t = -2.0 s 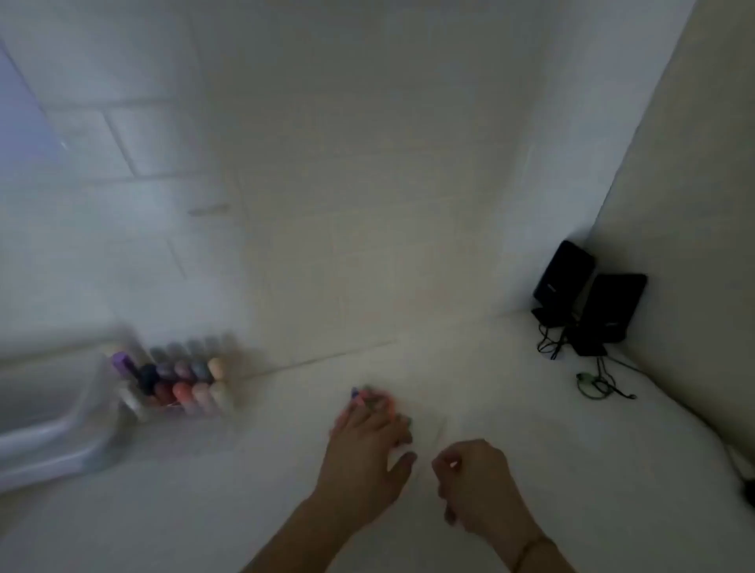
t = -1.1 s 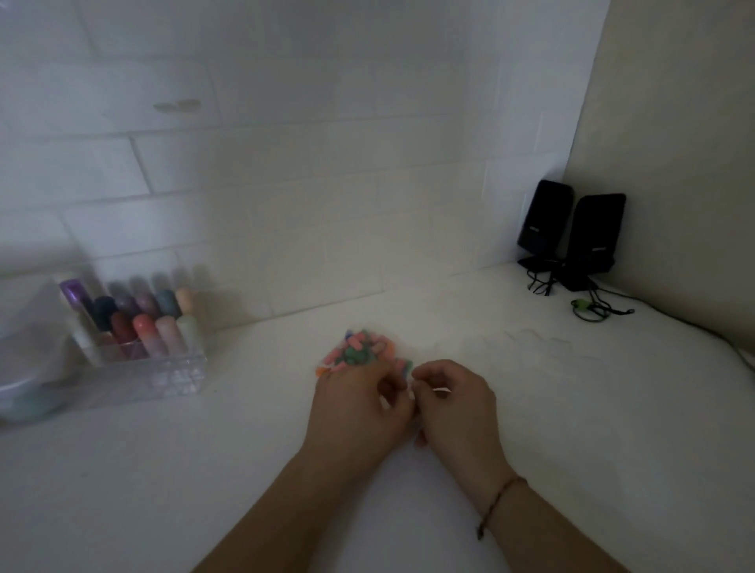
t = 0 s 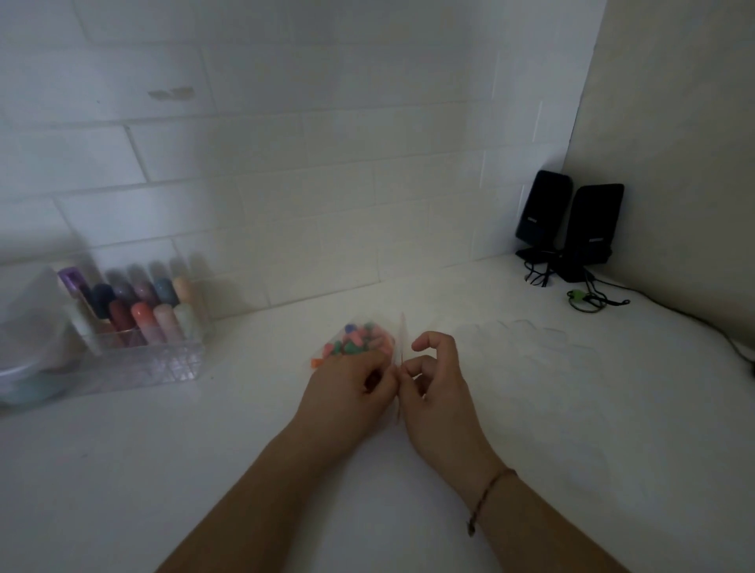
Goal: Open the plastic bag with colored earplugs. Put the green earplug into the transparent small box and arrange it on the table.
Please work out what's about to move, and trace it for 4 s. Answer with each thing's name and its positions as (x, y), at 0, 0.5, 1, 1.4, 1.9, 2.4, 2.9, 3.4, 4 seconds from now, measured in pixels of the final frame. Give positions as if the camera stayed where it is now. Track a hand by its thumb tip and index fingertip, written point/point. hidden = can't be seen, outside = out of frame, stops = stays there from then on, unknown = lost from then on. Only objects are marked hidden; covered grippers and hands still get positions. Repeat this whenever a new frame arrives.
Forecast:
clear zip bag of colored earplugs: (360, 347) (377, 348) (381, 368) (381, 393) (364, 393) (350, 377) (333, 394) (360, 430) (360, 430)
left hand: (394, 370)/(372, 396) (394, 372)/(374, 398) (362, 354)/(344, 378) (370, 352)/(356, 381) (347, 323)/(361, 331) (319, 315)/(312, 293) (301, 319)/(296, 302) (409, 285)/(398, 269) (544, 371)/(502, 336)
right hand: (403, 373)/(411, 352) (397, 357)/(421, 353) (414, 380)/(416, 362) (409, 361)/(414, 341) (435, 350)/(410, 342) (437, 350)/(413, 334) (409, 361)/(387, 355) (496, 267)/(481, 268) (520, 377)/(512, 335)

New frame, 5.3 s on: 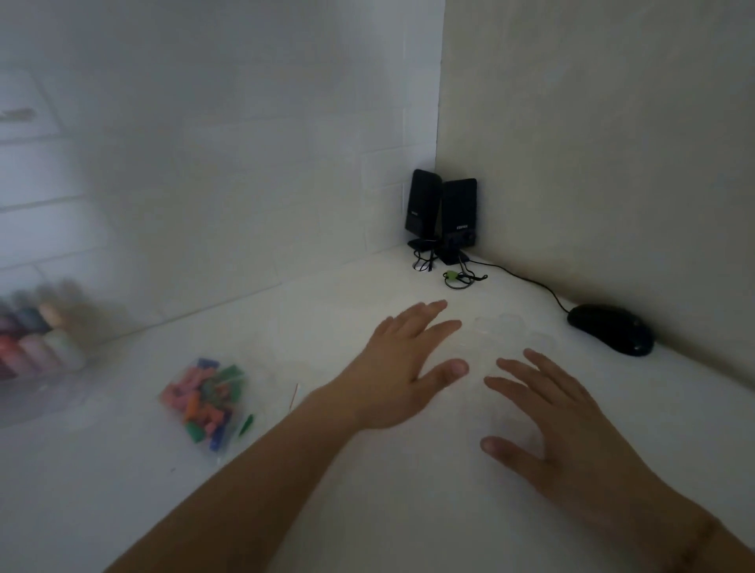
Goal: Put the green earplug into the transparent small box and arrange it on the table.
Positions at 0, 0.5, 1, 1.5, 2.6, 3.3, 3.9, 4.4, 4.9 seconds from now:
clear zip bag of colored earplugs: (222, 408) (222, 408) (232, 413) (221, 426) (221, 426) (257, 421) (240, 435) (240, 435) (231, 417)
small transparent hinged box: hidden hidden (450, 416) (319, 339) (287, 366) (246, 336) (288, 358) (286, 359) (220, 329)
green foam earplug: hidden hidden hidden (248, 421) (248, 421) (259, 419) (251, 368) (262, 366) (203, 338)
left hand: (462, 360)/(456, 318) (206, 503)/(274, 363) (268, 441)/(296, 366) (278, 334)/(297, 320) (280, 357)/(306, 329) (229, 323)/(257, 311) (272, 344)/(303, 334) (271, 346)/(301, 329) (214, 318)/(229, 305)
right hand: (483, 436)/(478, 380) (412, 424)/(407, 396) (424, 415)/(429, 397) (337, 332)/(322, 322) (297, 348)/(292, 326) (270, 407)/(276, 389) (275, 379)/(277, 359) (279, 379)/(274, 346) (272, 422)/(271, 390)

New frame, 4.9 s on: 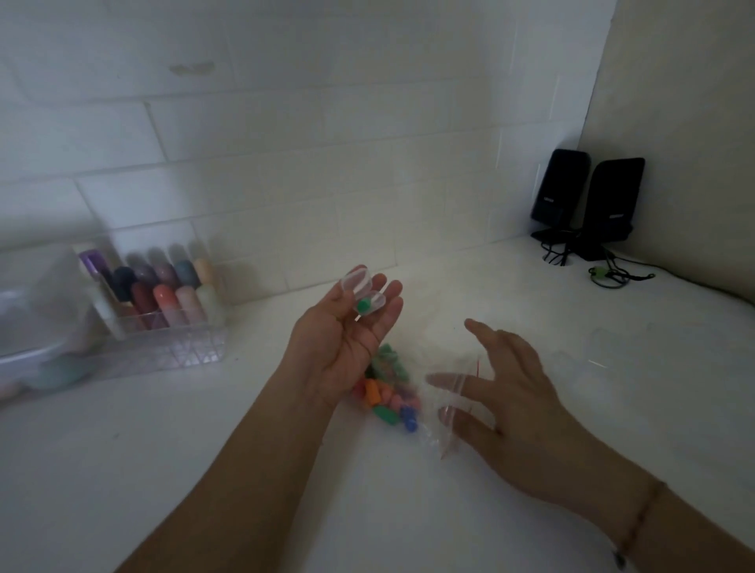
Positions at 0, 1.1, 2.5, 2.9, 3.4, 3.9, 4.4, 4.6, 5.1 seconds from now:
clear zip bag of colored earplugs: (407, 396) (408, 390) (368, 359) stops
small transparent hinged box: (368, 300) (379, 315) (463, 343) (522, 308) (506, 343) (488, 355) (496, 355) (496, 355) hidden
small transparent hinged box: hidden hidden hidden hidden hidden hidden (576, 366) (574, 365) (493, 333)
green foam earplug: (365, 305) (375, 320) (455, 337) (516, 309) (501, 345) (484, 357) (495, 357) (495, 357) hidden
green foam earplug: (386, 415) (407, 408) (468, 348) (523, 313) (511, 344) (493, 354) (502, 352) (502, 352) hidden
left hand: (365, 287)/(378, 275) (389, 300)/(395, 281) (474, 355)/(480, 290) (507, 361)/(488, 275) (422, 390)/(457, 361) (477, 397)/(483, 373) (487, 362)/(475, 377) (483, 374)/(492, 361) (470, 304)/(504, 339)
right hand: (436, 409)/(423, 373) (423, 414)/(425, 410) (499, 332)/(484, 320) (527, 303)/(515, 301) (498, 359)/(494, 323) (487, 368)/(498, 343) (566, 382)/(554, 330) (557, 369)/(543, 325) (506, 346)/(489, 301)

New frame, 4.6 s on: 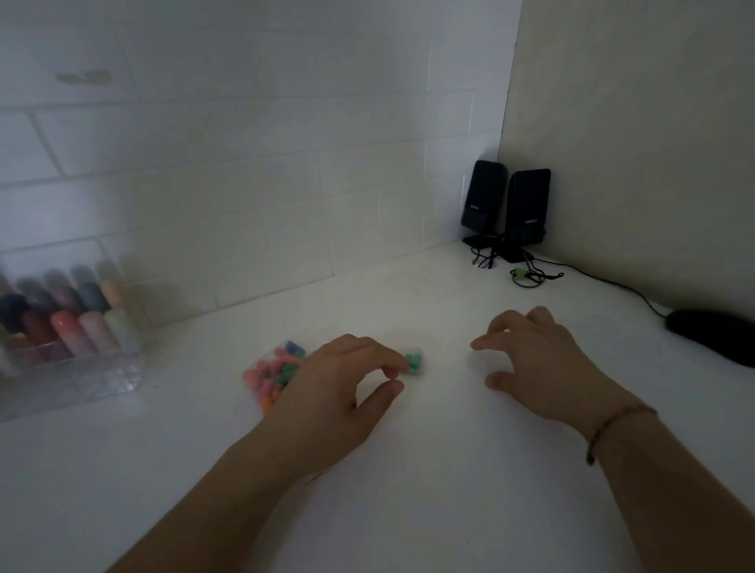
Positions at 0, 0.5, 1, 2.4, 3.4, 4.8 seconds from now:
small transparent hinged box: (491, 363) (397, 341) (397, 341) (395, 337) (396, 350) (401, 354)
left hand: (400, 381)/(409, 367) (374, 315)/(412, 346) (373, 316)/(422, 333) (379, 328)/(426, 326) (391, 348)/(414, 337) (424, 381)/(420, 350)
right hand: (476, 368)/(463, 328) (409, 353)/(394, 311) (411, 346)/(404, 319) (419, 341)/(414, 304) (426, 354)/(424, 348) (422, 345)/(419, 350)

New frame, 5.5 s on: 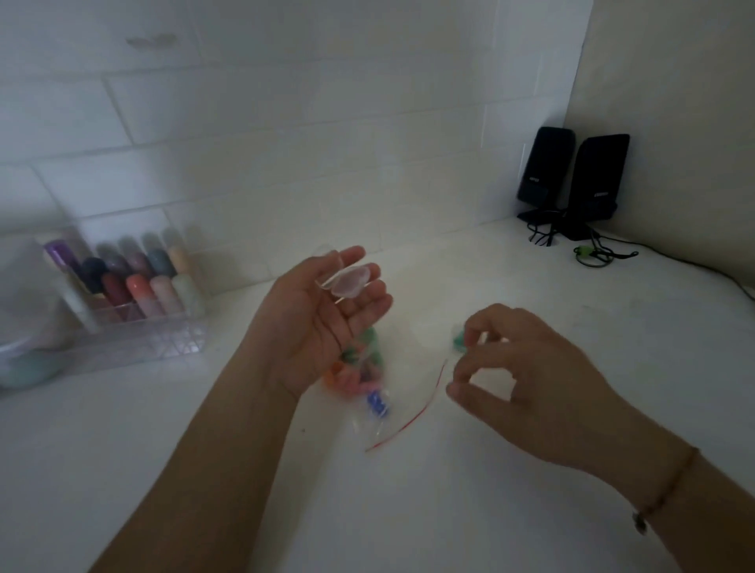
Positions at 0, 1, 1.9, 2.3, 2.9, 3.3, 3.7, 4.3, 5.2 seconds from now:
clear zip bag of colored earplugs: (377, 380) (374, 366) (398, 377) (413, 382) (420, 381) (422, 380) (419, 384) (397, 388) (418, 401)
small transparent hinged box: (348, 279) (315, 287) (344, 289) (362, 300) (375, 303) (381, 302) (379, 304) (347, 294) (425, 350)
green foam earplug: hidden hidden hidden hidden hidden (422, 354) (423, 360) (442, 382) (431, 346)
left hand: (347, 257)/(369, 253) (354, 294)/(318, 264) (364, 320)/(371, 260) (389, 322)/(379, 276) (409, 325)/(397, 272) (413, 326)/(403, 273) (405, 327)/(401, 277) (368, 299)/(369, 279) (409, 259)/(452, 336)
right hand: (452, 382)/(457, 385) (427, 403)/(425, 375) (429, 380)/(414, 370) (452, 374)/(426, 357) (474, 364)/(427, 345) (423, 364)/(441, 354) (429, 379)/(445, 363) (449, 388)/(463, 390) (438, 364)/(433, 360)

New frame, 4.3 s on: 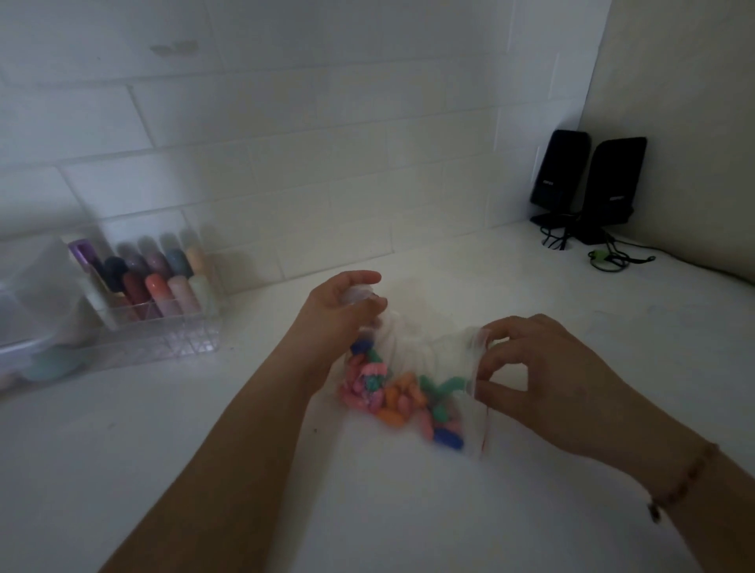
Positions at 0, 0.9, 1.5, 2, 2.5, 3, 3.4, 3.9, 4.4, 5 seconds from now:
clear zip bag of colored earplugs: (409, 390) (435, 402) (435, 402) (435, 402) (435, 402) (428, 399) (433, 405) stops
small transparent hinged box: (360, 295) (440, 352) (463, 331) (461, 329) (422, 295) (431, 302) (448, 314) (463, 340) (459, 332) (537, 295)
green foam earplug: (454, 385) (446, 348) (466, 331) (462, 335) (428, 296) (423, 307) (440, 319) (462, 347) (453, 340) (529, 297)
green foam earplug: hidden hidden (451, 386) (451, 386) (451, 386) (452, 385) (504, 337) (480, 330) (466, 332) (549, 295)
left hand: (381, 301)/(382, 281) (425, 261)/(466, 339) (447, 310)/(487, 311) (446, 297)/(480, 306) (399, 279)/(429, 274) (408, 287)/(441, 282) (421, 297)/(457, 295) (443, 321)/(477, 313) (444, 306)/(471, 311) (477, 321)/(470, 290)
right hand: (462, 390)/(476, 393) (452, 366)/(447, 362) (475, 346)/(466, 338) (488, 328)/(477, 312) (467, 381)/(457, 378) (463, 371)/(452, 357) (505, 345)/(511, 344) (473, 345)/(481, 338) (491, 323)/(480, 295) (550, 285)/(537, 276)

